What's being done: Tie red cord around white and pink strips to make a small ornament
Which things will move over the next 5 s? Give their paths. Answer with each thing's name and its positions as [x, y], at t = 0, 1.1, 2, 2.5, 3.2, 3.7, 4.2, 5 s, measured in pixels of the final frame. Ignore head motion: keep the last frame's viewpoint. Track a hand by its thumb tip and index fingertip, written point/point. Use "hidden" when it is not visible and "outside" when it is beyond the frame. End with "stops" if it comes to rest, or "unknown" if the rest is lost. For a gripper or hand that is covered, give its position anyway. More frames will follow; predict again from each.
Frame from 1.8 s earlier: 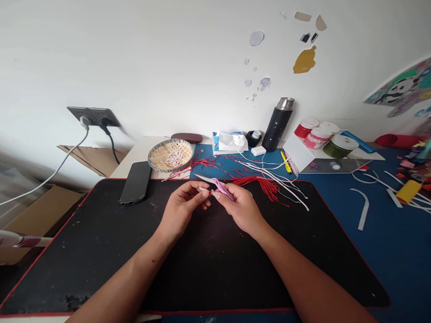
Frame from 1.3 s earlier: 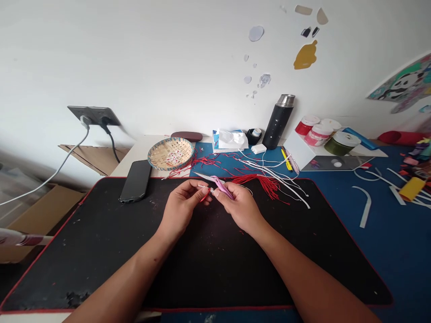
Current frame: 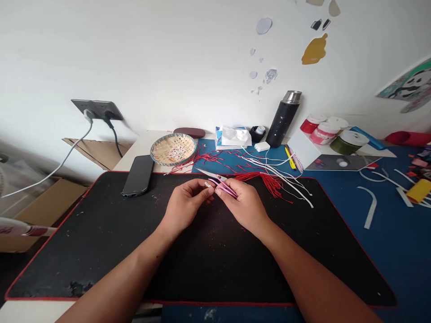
small strip ornament with red cord: [211, 187] [212, 187] [212, 189] [212, 189] [212, 191] [214, 192] [214, 192] [215, 196]
right hand: [218, 190]/[218, 193] [218, 189]/[218, 191] [221, 196]/[220, 198] [218, 190]/[218, 190] [218, 192]/[221, 197] [218, 192]/[219, 195] [218, 189]/[217, 192] [219, 194]/[224, 201]

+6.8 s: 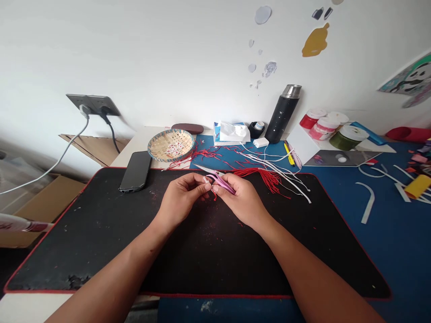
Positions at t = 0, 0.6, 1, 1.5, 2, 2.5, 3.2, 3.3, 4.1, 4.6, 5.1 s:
left hand: [216, 183]/[209, 187] [214, 188]/[214, 187] [215, 191]/[216, 190] [218, 185]/[211, 187] [218, 190]/[213, 193] [221, 191]/[214, 193] [218, 185]/[211, 187] [219, 186]/[211, 187] [222, 191]/[213, 192] [215, 184]/[210, 185] [215, 185]/[212, 184]
right hand: [214, 186]/[215, 189] [218, 193]/[220, 196] [219, 193]/[221, 197] [215, 185]/[214, 187] [216, 190]/[224, 198] [216, 190]/[223, 197] [216, 184]/[216, 188] [216, 185]/[217, 189] [216, 189]/[222, 194] [217, 182]/[217, 188] [217, 180]/[219, 188]

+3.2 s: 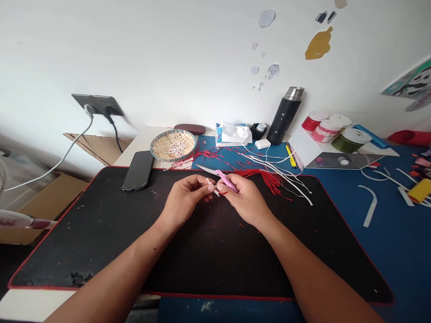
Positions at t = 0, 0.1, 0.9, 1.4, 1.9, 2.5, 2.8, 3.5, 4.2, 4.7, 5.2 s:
left hand: [220, 186]/[213, 187] [221, 186]/[213, 188] [224, 192]/[215, 192] [217, 185]/[212, 186] [217, 185]/[214, 184] [221, 187]/[216, 193] [221, 190]/[218, 197] [219, 190]/[216, 184] stops

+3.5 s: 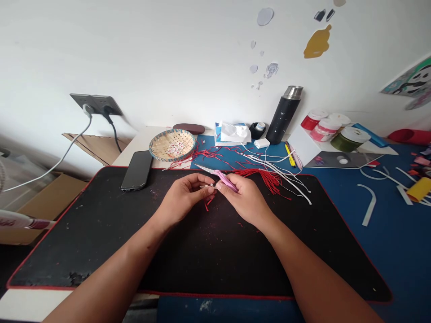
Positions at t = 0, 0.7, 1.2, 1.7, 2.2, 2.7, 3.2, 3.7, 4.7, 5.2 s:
left hand: [218, 189]/[215, 183] [216, 188]/[214, 188] [216, 188]/[215, 186] [215, 189]/[214, 186] [213, 182]/[210, 182] [215, 185]/[212, 187] [218, 187]/[213, 191] [217, 188]/[213, 190] [210, 177]/[206, 181] [211, 181]/[210, 182]

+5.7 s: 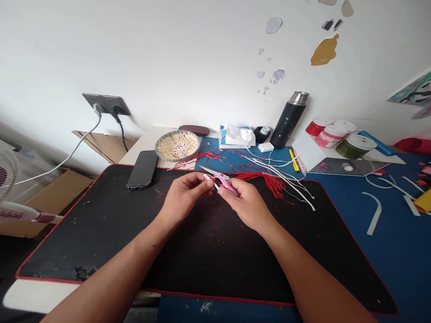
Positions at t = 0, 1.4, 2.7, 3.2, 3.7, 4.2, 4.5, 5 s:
pink curved tweezers: [228, 186] [220, 183] [228, 189] [227, 195] [233, 189] [234, 193] stops
small strip ornament with red cord: [213, 184] [208, 182] [195, 171] [199, 176] [205, 183] [210, 187] stops
left hand: [217, 181]/[213, 186] [208, 174]/[209, 181] [196, 166]/[195, 171] [200, 169]/[198, 174] [207, 175]/[207, 180] [213, 181]/[213, 186] [214, 182]/[214, 186] [216, 182]/[215, 188]
right hand: [218, 188]/[220, 195] [218, 184]/[213, 198] [219, 186]/[220, 194] [217, 202]/[217, 202] [218, 192]/[217, 190] [217, 193]/[213, 192] [217, 194]/[211, 194] [217, 195]/[212, 199]

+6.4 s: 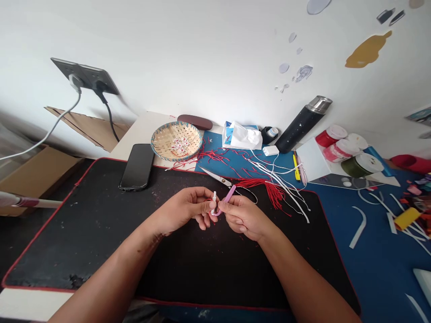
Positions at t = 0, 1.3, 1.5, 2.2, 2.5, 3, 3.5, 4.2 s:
pink curved tweezers: [226, 198] [223, 201] [224, 207] [226, 228] [229, 238] [233, 239] [235, 242] [238, 220]
left hand: [224, 205]/[218, 207] [219, 210]/[215, 203] [220, 211]/[218, 204] [219, 201]/[214, 199] [221, 205]/[215, 203] [222, 216]/[217, 207] [221, 214]/[216, 210] [223, 208]/[217, 203]
right hand: [217, 202]/[225, 214] [229, 209]/[226, 195] [224, 208]/[218, 202] [218, 221]/[219, 232] [219, 224]/[220, 239] [223, 223]/[223, 241] [224, 220]/[222, 244] [224, 217]/[223, 210]

